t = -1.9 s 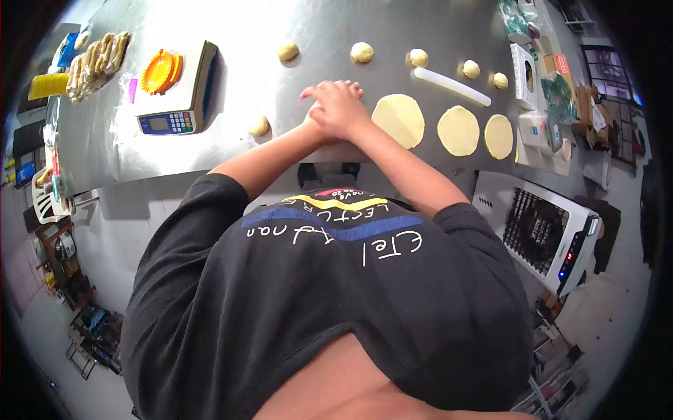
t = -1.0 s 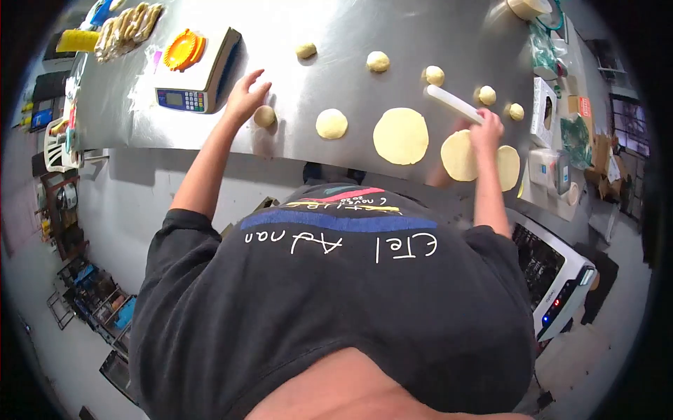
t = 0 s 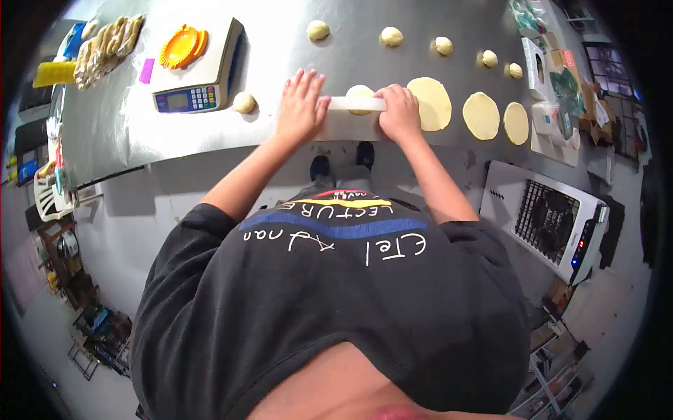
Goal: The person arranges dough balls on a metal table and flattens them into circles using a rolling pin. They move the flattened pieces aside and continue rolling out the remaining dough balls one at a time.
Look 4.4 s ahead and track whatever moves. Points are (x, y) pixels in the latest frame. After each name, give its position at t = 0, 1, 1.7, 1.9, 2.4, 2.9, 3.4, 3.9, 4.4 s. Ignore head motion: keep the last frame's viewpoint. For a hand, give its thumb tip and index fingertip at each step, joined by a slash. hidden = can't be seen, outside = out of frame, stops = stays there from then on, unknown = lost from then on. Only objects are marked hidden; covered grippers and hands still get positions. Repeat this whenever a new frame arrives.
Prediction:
white rolling pin: (352, 104) (350, 88) (389, 78) (434, 70) (437, 64) stops
left hand: (325, 101)/(318, 79) (333, 75)/(323, 51) (334, 85)/(326, 60) (356, 87)/(362, 68) (359, 96)/(364, 92) (379, 106)/(383, 96) (354, 260)/(380, 242) unknown
right hand: (388, 107)/(379, 99) (376, 75)/(384, 53) (425, 104)/(421, 88) (462, 89)/(454, 74) (461, 81)/(458, 63) (472, 84)/(478, 64) (459, 102)/(464, 80) (400, 99)/(394, 74) (386, 103)/(379, 78)

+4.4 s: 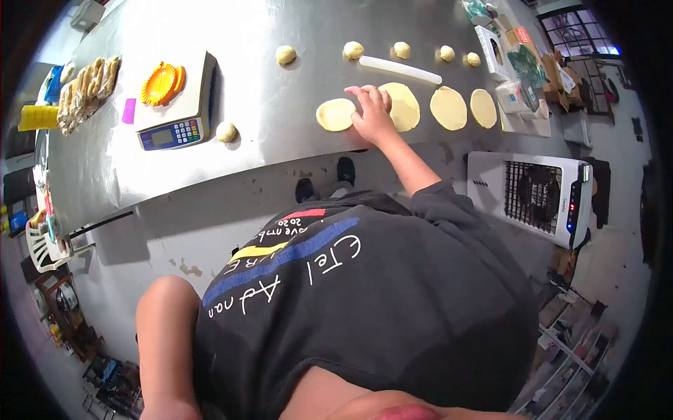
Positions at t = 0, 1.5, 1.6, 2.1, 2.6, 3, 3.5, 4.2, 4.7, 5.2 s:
right hand: (357, 112)/(347, 90) (352, 88)/(343, 72) (360, 89)/(349, 74) (344, 105)/(324, 88) (340, 104)/(317, 87) (337, 101)/(313, 87) (384, 80)/(368, 56) (429, 78)/(415, 67) stops

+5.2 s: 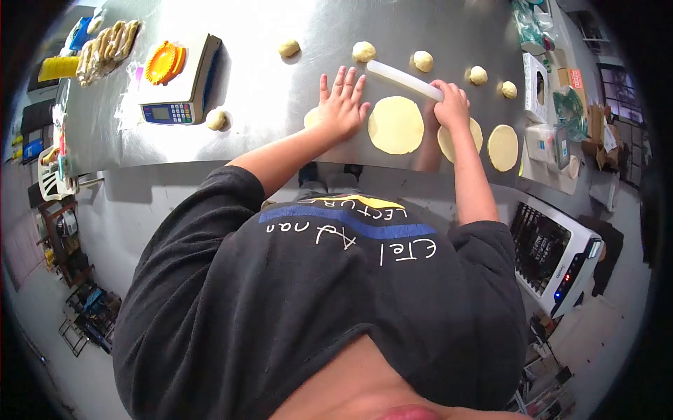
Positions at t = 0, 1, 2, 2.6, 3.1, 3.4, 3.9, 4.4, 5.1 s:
white rolling pin: (411, 82) (320, 136) (315, 142) (340, 132) (336, 126) (316, 135) (309, 134) (316, 103) (301, 143)
left hand: (367, 105)/(360, 76) (293, 139)/(291, 119) (287, 142)/(301, 127) (364, 105)/(377, 85) (351, 100)/(363, 81) (307, 113)/(319, 93) (281, 143)/(281, 123) (296, 80)/(296, 56) (278, 128)/(296, 115)
right hand: (444, 101)/(433, 86) (350, 139)/(344, 123) (344, 158)/(341, 146) (334, 161)/(356, 151) (336, 155)/(349, 141) (325, 163)/(330, 147) (349, 140)/(340, 126) (348, 78)/(360, 63) (319, 170)/(323, 156)

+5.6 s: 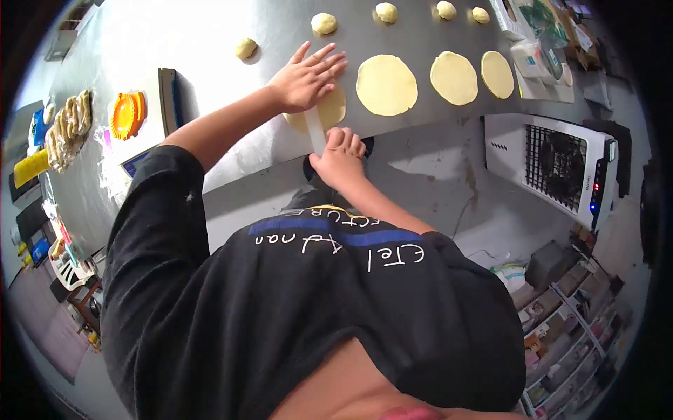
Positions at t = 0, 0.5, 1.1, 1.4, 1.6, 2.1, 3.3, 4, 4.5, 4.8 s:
white rolling pin: (313, 121) (337, 94) (296, 102) (286, 82) (294, 81) (336, 50) (374, 42) stops
dough ball: (199, 147) (199, 147) (199, 147) (199, 147) (199, 147) (199, 147) (199, 147) (199, 147) (197, 152) (215, 144)
left hand: (334, 85)/(344, 62) (321, 47)/(316, 27) (255, 98)/(232, 83) (232, 69)/(199, 62) (295, 104)/(286, 79) (349, 103)/(338, 76) (227, 172)/(222, 157) (170, 194)/(170, 192) (131, 207)/(132, 204) (139, 225)/(131, 220)
right hand: (313, 157)/(331, 136) (351, 131)/(356, 111) (316, 68)/(314, 53) (305, 20)/(305, 2) (322, 42)/(306, 33) (385, 45)/(362, 35) (342, 106)/(333, 74) (205, 159)/(186, 143) (200, 160)/(186, 154) (219, 154)/(205, 141)

